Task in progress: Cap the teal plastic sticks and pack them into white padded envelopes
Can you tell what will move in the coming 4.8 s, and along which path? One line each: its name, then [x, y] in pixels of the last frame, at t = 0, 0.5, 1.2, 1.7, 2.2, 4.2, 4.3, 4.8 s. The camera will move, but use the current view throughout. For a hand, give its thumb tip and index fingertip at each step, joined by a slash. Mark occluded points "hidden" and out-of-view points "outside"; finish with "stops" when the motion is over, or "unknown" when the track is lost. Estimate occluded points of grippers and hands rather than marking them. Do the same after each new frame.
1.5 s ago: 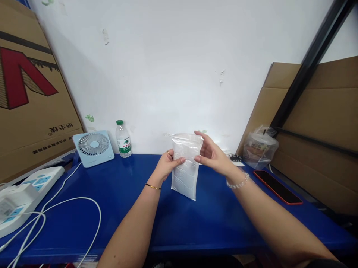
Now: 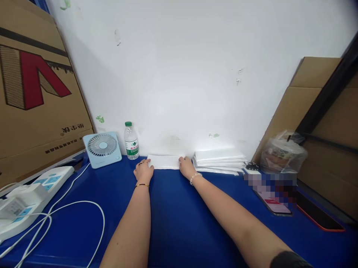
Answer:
white padded envelope: [166, 162] [192, 163] stops
white padded envelope: [218, 155] [215, 155] [194, 172] [192, 169] [179, 158] [143, 190] stops
left hand: [152, 166]/[151, 161] [154, 160]/[150, 153] [185, 158]/[179, 153] [189, 151]/[177, 144] [185, 134]/[172, 128] [239, 193]/[244, 180] [214, 177]/[213, 172] [197, 181]/[196, 178]
right hand: [181, 163]/[179, 161] [231, 158]/[223, 152] [210, 199]/[204, 176] [205, 200]/[202, 174] [205, 199]/[199, 183] unknown

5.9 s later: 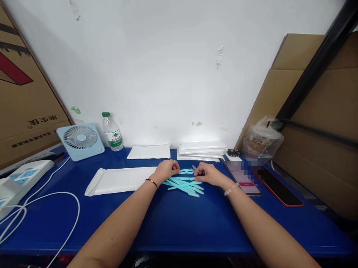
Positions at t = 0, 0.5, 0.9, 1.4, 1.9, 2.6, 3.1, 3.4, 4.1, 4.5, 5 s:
teal plastic stick: hidden hidden hidden hidden hidden [172, 188] [172, 188] [172, 188] [172, 188] [184, 180] [187, 181]
left hand: [180, 172]/[178, 171] [179, 171]/[178, 173] [179, 171]/[179, 170] [180, 169]/[180, 171] [182, 172]/[183, 169] [179, 174]/[179, 168] [184, 174]/[183, 175] [179, 174]/[180, 168] [179, 177]/[177, 172] [178, 182]/[176, 180] [184, 187]/[182, 179]
right hand: [195, 179]/[196, 178] [197, 172]/[199, 172] [198, 188]/[201, 185] [196, 171]/[198, 172] [198, 185]/[200, 184] [198, 176]/[200, 176] [196, 176]/[198, 177] [196, 177]/[198, 176] [200, 171]/[200, 171] [187, 184]/[191, 185] [198, 171]/[198, 173]

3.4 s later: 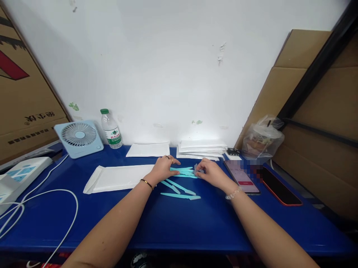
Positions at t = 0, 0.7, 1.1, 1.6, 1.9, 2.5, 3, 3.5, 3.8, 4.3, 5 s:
teal plastic stick: [181, 196] [181, 196] [181, 196] [181, 196] [186, 187] [185, 183] [182, 181] stops
teal plastic stick: hidden hidden hidden hidden hidden hidden [181, 170] [183, 161] [182, 161] [184, 165] [184, 166]
teal plastic stick: [171, 186] [171, 186] [183, 178] [187, 179] hidden hidden hidden hidden hidden hidden hidden
left hand: [179, 172]/[179, 166] [178, 175]/[176, 170] [177, 180]/[175, 178] [183, 185]/[181, 177] [184, 188]/[182, 186] [180, 178]/[179, 180] [176, 170]/[174, 173] [179, 162]/[178, 169] [177, 163]/[175, 169] [180, 165]/[176, 172] [181, 167]/[179, 172]
right hand: [196, 175]/[197, 174] [200, 170]/[200, 170] [186, 182]/[190, 183] [198, 169]/[198, 172] [195, 191]/[193, 186] [200, 180]/[199, 183] [199, 169]/[198, 169] [204, 157]/[203, 161] [201, 160]/[201, 161] [197, 162]/[197, 164] [195, 167]/[193, 164]

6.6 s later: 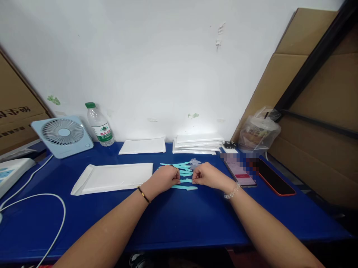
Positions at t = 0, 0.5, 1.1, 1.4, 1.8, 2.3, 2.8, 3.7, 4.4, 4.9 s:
left hand: [178, 182]/[177, 183] [176, 175]/[175, 175] [175, 175]/[174, 176] [175, 176]/[174, 178] [179, 176]/[178, 175] [178, 173]/[180, 171] [178, 175]/[175, 175] [177, 175]/[175, 177] [178, 174]/[177, 172] [174, 172]/[172, 173]
right hand: [194, 182]/[195, 185] [198, 168]/[195, 168] [202, 175]/[202, 174] [199, 177]/[199, 179] [202, 169]/[201, 170] [205, 171]/[203, 170] [202, 172]/[204, 169] [198, 171]/[198, 170] [196, 169]/[194, 168] [197, 168]/[196, 170]

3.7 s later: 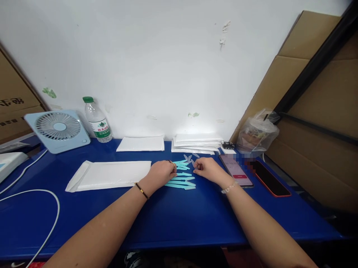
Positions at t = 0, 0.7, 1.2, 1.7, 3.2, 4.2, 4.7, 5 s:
teal plastic stick: hidden hidden hidden hidden [179, 163] [182, 173] stops
left hand: [175, 174]/[173, 176] [176, 173]/[175, 171] [172, 171]/[170, 172] [174, 171]/[172, 172] [171, 164]/[170, 164] [176, 173]/[175, 172] [172, 168]/[171, 168] [171, 165]/[171, 166]
right hand: [196, 171]/[196, 170] [194, 169]/[193, 167] [195, 167]/[194, 169] [192, 173]/[190, 173] [194, 164]/[194, 165] [201, 156]/[198, 154] [200, 160]/[197, 159] [194, 164]/[192, 163]

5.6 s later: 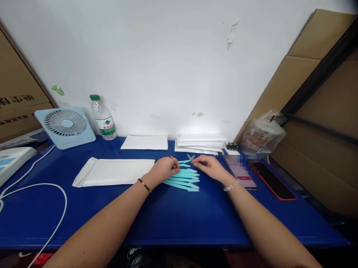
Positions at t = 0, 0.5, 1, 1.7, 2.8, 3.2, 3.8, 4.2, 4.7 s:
teal plastic stick: hidden hidden [182, 163] [183, 163] [183, 161] [182, 162] [184, 168] [181, 170] [181, 170]
left hand: [179, 169]/[177, 170] [174, 166]/[173, 168] [174, 165]/[174, 165] [176, 164]/[176, 165] [178, 164]/[175, 165] [178, 165]/[175, 166] [179, 168]/[177, 168] [171, 162]/[170, 163] [171, 162]/[170, 163]
right hand: [196, 164]/[191, 164] [202, 164]/[200, 163] [201, 163]/[199, 158] [204, 159]/[204, 157] [202, 159]/[203, 159] [200, 159]/[202, 159] [197, 160]/[195, 159] stops

